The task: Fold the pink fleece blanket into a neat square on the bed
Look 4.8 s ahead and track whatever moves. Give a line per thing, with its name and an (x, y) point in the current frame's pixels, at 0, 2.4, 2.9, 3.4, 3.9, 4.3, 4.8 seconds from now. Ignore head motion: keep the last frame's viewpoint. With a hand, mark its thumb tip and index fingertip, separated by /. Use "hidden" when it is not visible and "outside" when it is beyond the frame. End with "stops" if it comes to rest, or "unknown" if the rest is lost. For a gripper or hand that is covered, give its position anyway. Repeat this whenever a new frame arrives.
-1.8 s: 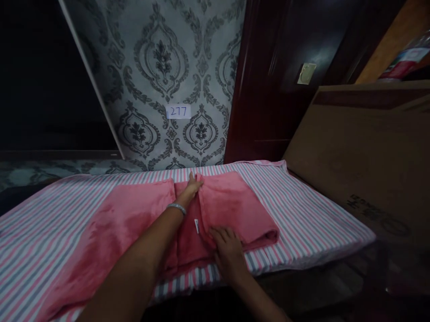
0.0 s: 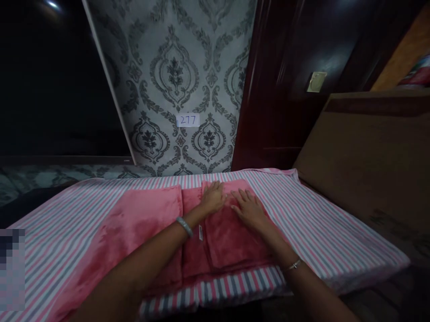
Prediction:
pink fleece blanket: (188, 237) (175, 254) (175, 254) (175, 254) (175, 254) (138, 273) (129, 266)
left hand: (225, 194)/(223, 183) (231, 276)/(233, 245) (217, 279)/(223, 248) (87, 260)/(87, 249) (87, 275)/(87, 255) (73, 281)/(80, 255) (76, 273)/(94, 247)

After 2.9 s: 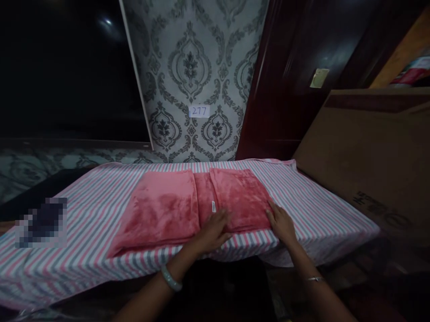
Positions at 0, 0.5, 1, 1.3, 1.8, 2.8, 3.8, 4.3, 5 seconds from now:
pink fleece blanket: (200, 206) (200, 206) (200, 206) (178, 215) (170, 213) hidden (241, 192) (245, 194) (202, 206)
left hand: (226, 233)/(230, 213) (125, 218)/(121, 213) (130, 226)/(123, 216) (123, 226)/(118, 215) (125, 222)/(129, 210) (194, 198)/(190, 193) (219, 200)/(209, 193) (230, 198)/(220, 182) (157, 208)/(159, 204)
right hand: (266, 210)/(265, 201) (218, 207)/(219, 189) (185, 243)/(181, 224) (151, 252)/(146, 221) (141, 241)/(141, 209) unknown

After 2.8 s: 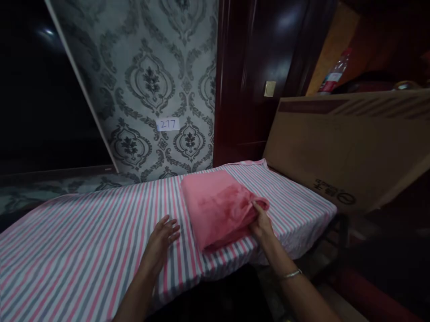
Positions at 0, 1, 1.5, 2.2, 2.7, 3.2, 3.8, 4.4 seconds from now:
pink fleece blanket: hidden (224, 203) (227, 204) (184, 229) (187, 228) (181, 235) (179, 240) (173, 244)
left hand: (173, 222)/(169, 216) (202, 218)/(192, 210) (212, 213)/(201, 197) (129, 246)/(132, 240) (143, 227)/(124, 217) (122, 225)/(114, 222) (174, 270)/(166, 241) (123, 227)/(122, 234)

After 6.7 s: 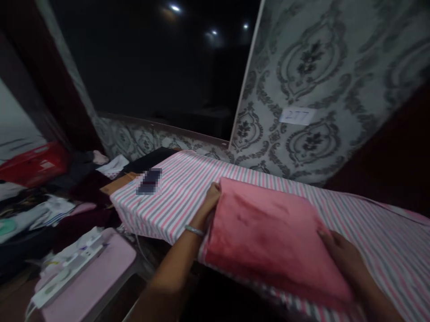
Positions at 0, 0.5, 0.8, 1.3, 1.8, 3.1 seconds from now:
pink fleece blanket: (270, 237) (275, 229) (274, 233) (272, 232) (273, 232) (254, 227)
left hand: (230, 194)/(221, 190) (233, 230)/(230, 220) (234, 240)/(227, 227) (225, 240)/(219, 234) (231, 229)/(225, 228) (231, 180)/(227, 179)
right hand: (322, 232)/(318, 235) (346, 263)/(340, 262) (348, 269)/(342, 273) (359, 281)/(351, 280) (352, 270)/(338, 263) (307, 206)/(300, 202)

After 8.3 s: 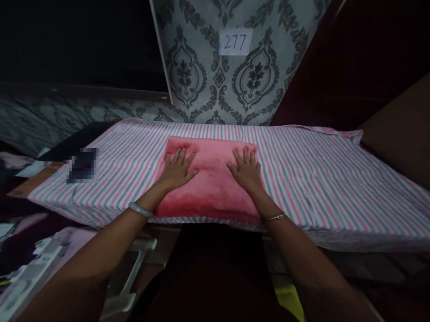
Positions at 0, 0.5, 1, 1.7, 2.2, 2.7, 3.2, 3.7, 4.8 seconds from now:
pink fleece blanket: (211, 177) (211, 177) (211, 177) (211, 177) (211, 177) (208, 177) (210, 161) (212, 171) (214, 182)
left hand: (196, 170)/(192, 154) (193, 211)/(199, 185) (186, 217)/(191, 190) (163, 196)/(175, 184) (164, 214)/(173, 190) (154, 206)/(168, 188) (129, 156)/(139, 143) (167, 108)/(165, 116) (204, 152)/(201, 142)
right hand: (228, 163)/(234, 150) (229, 208)/(229, 185) (232, 218)/(232, 190) (232, 204)/(216, 186) (236, 217)/(230, 195) (252, 212)/(242, 193) (290, 171)/(279, 149) (264, 117)/(260, 116) (225, 150)/(225, 143)

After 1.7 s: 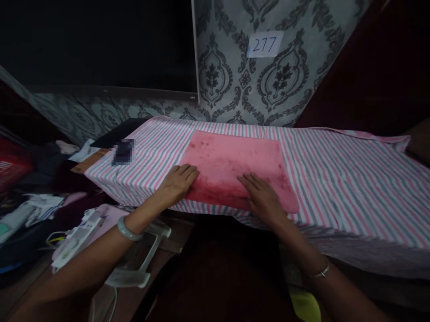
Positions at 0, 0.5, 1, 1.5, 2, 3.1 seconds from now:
pink fleece blanket: (235, 170) (235, 170) (231, 169) (239, 148) (234, 163) (233, 176)
left hand: (189, 182)/(199, 173) (188, 198)/(197, 177) (180, 190)/(194, 174) (172, 140)/(179, 131) (198, 104)/(195, 111) (226, 147)/(222, 138)
right hand: (251, 197)/(237, 178) (255, 210)/(250, 187) (271, 206)/(263, 186) (317, 164)/(307, 142) (290, 115)/(286, 114) (246, 147)/(246, 140)

